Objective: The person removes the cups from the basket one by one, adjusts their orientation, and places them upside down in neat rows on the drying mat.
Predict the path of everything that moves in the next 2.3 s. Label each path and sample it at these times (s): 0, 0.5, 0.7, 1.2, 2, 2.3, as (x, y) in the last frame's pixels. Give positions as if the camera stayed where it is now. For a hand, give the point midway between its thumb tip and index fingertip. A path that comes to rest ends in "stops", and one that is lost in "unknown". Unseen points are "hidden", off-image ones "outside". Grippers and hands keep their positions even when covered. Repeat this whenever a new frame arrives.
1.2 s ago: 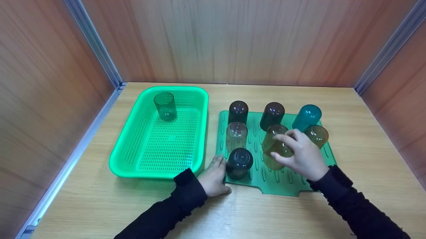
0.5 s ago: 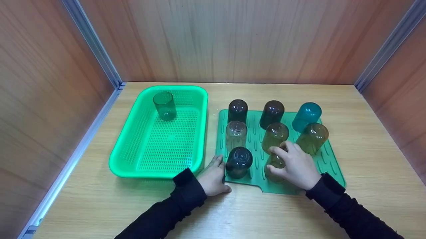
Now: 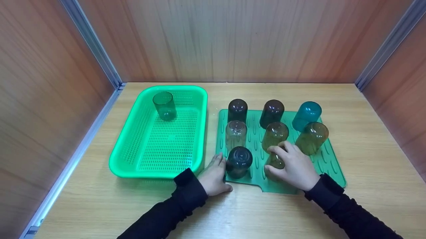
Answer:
left hand: (226, 173) (228, 165) (228, 159) (206, 130) (178, 108) (172, 108)
right hand: (264, 160) (262, 152) (260, 146) (235, 132) (200, 130) (193, 137)

